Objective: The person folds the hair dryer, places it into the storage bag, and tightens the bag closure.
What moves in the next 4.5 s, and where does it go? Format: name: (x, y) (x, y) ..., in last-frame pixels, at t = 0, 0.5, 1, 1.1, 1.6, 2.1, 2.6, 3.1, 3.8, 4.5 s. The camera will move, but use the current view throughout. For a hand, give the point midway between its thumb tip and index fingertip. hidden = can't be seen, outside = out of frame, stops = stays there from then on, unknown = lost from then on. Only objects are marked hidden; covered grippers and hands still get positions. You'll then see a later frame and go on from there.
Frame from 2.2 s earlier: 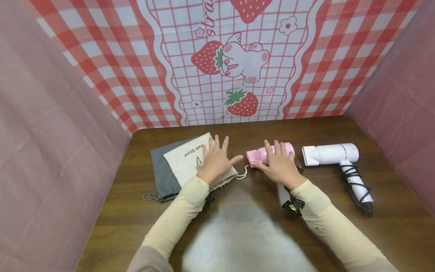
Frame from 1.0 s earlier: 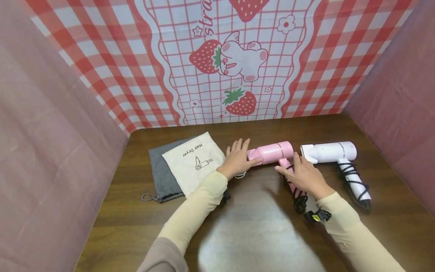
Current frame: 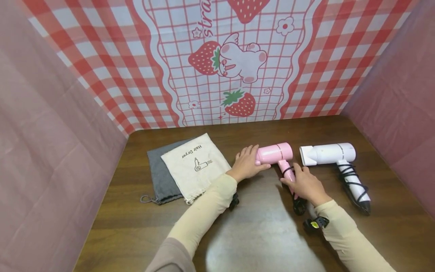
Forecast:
pink hair dryer with black cord: (275, 154) (276, 154) (275, 154) (276, 154) (274, 154) (270, 150) (262, 148) (253, 145) (241, 146) (237, 150)
right hand: (291, 171) (292, 172) (296, 179) (295, 182) (292, 182) (289, 177) (280, 175) (273, 172) (265, 171) (263, 175)

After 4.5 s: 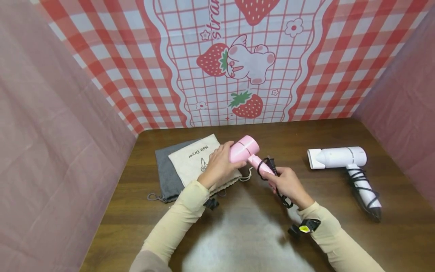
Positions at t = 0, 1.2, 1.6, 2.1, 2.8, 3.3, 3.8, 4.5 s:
pink hair dryer with black cord: (243, 151) (236, 158) (236, 157) (238, 160) (242, 167) (242, 167) (245, 168) (248, 171)

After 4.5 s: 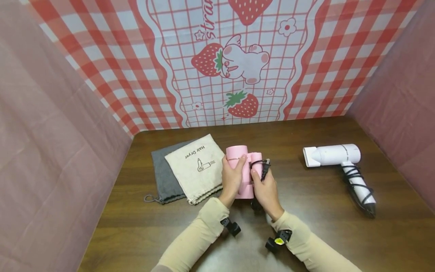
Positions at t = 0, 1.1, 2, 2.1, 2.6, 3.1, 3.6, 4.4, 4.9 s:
pink hair dryer with black cord: (245, 170) (246, 170) (252, 169) (252, 170) (255, 173) (256, 175) (252, 178) (244, 188) (239, 193)
cream drawstring hair dryer bag: (200, 165) (200, 165) (200, 165) (200, 165) (200, 165) (200, 165) (201, 161) (205, 157) (208, 158)
left hand: (240, 154) (240, 154) (237, 163) (234, 166) (223, 180) (220, 181) (219, 171) (224, 158) (232, 159)
right hand: (260, 170) (259, 169) (269, 169) (269, 170) (272, 170) (273, 172) (270, 176) (260, 182) (252, 186)

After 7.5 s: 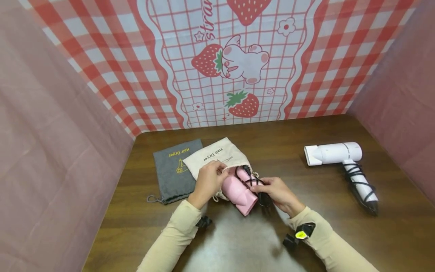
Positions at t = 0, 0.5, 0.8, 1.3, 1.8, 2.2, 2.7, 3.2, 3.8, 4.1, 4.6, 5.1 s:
left hand: (231, 170) (239, 174) (240, 172) (244, 173) (237, 173) (237, 175) (237, 177) (236, 180) (231, 182) (226, 181) (211, 187) (210, 196)
right hand: (255, 186) (253, 184) (250, 178) (237, 166) (232, 170) (239, 179) (249, 180) (246, 174) (243, 175) (249, 173) (257, 168) (253, 175)

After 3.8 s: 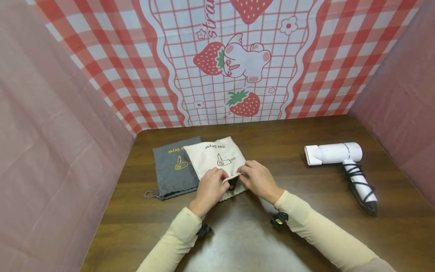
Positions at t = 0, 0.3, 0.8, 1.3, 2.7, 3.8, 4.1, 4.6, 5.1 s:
left hand: (231, 180) (226, 179) (211, 185) (210, 194) (186, 180) (176, 164) (177, 167) (181, 170) (193, 173)
right hand: (243, 173) (249, 172) (257, 167) (253, 174) (282, 168) (290, 161) (290, 164) (286, 163) (291, 156)

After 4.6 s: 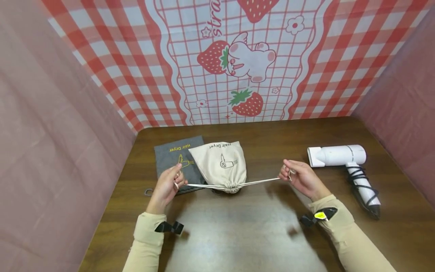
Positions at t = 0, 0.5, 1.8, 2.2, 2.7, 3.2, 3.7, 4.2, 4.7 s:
cream drawstring hair dryer bag: (224, 162) (226, 161) (251, 153) (253, 142) (251, 138) stops
left hand: (183, 170) (195, 173) (225, 149) (223, 141) (223, 145) (227, 147) (230, 147) (242, 143) (262, 140)
right hand: (289, 165) (294, 158) (294, 176) (295, 150) (290, 140) (288, 141) (286, 141) (292, 140) (310, 141)

